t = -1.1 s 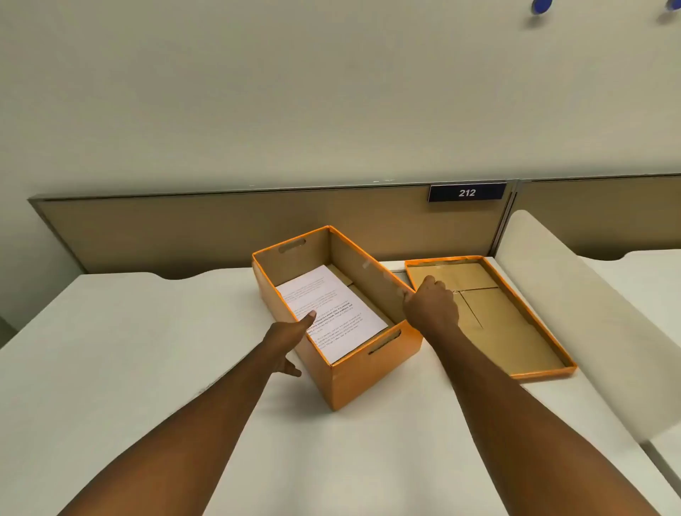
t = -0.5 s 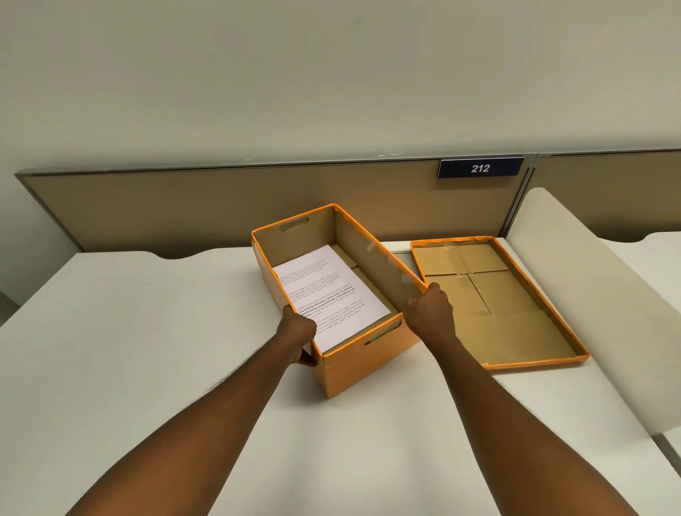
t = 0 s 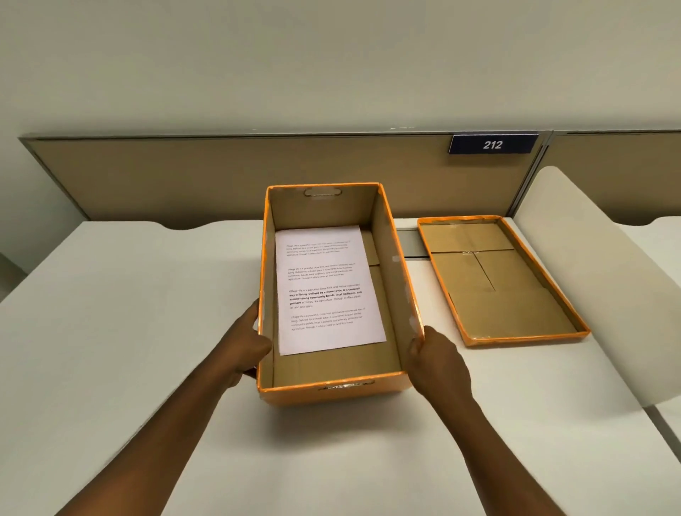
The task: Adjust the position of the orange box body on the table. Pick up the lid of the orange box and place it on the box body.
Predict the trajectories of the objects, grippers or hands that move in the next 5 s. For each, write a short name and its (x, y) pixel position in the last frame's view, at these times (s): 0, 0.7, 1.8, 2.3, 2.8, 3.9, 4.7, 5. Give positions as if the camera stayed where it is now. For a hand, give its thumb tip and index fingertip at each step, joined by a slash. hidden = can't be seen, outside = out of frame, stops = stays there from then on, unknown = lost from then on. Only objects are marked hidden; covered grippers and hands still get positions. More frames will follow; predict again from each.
orange cardboard box body: (334, 293) (301, 382) (313, 354) (314, 362) (312, 376) (247, 508) stops
glossy orange box lid: (498, 278) (498, 278) (496, 277) (492, 286) (482, 296) (379, 268) (344, 237) (313, 303)
left hand: (278, 342)/(271, 298) (239, 419)/(240, 368) (239, 352)/(235, 363) (239, 352)/(234, 360) (240, 350)/(231, 357) (295, 309)/(303, 301) (193, 241)/(263, 262) (238, 309)/(247, 303)
right hand: (418, 338)/(416, 347) (407, 398)/(402, 411) (480, 333)/(480, 343) (486, 340)/(496, 343) (485, 360)/(497, 367) (478, 370)/(411, 359) (410, 312)/(401, 325) (394, 340)/(419, 334)

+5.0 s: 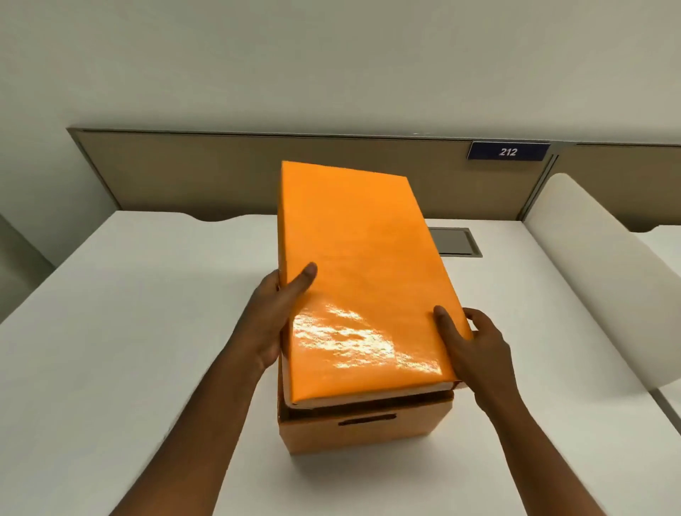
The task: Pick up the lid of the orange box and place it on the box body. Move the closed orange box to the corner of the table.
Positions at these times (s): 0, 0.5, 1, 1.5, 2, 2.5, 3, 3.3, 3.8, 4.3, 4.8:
orange cardboard box body: (364, 419) (364, 419) (364, 419) (364, 419) (367, 434) (380, 448) (395, 455) (409, 470) (402, 467) (230, 402) (22, 270)
glossy orange box lid: (362, 279) (349, 316) (348, 316) (349, 312) (349, 311) (351, 310) (352, 309) (353, 311) (353, 311) (278, 279) (160, 227)
left hand: (313, 273)/(308, 274) (308, 322)/(287, 313) (302, 319)/(281, 313) (302, 312)/(282, 309) (303, 315)/(281, 317) (288, 316)/(287, 329) (287, 338)/(293, 342) (290, 339)/(291, 344) (288, 338)/(292, 344) (203, 306)/(215, 313) (84, 235)/(97, 247)
right hand: (440, 309)/(455, 309) (417, 343)/(427, 360) (410, 340)/(435, 329) (410, 335)/(434, 327) (407, 339)/(430, 326) (429, 333)/(428, 326) (430, 322)/(419, 318) (433, 320)/(420, 318) (435, 323)/(420, 318) (350, 292)/(349, 289) (215, 237)/(231, 245)

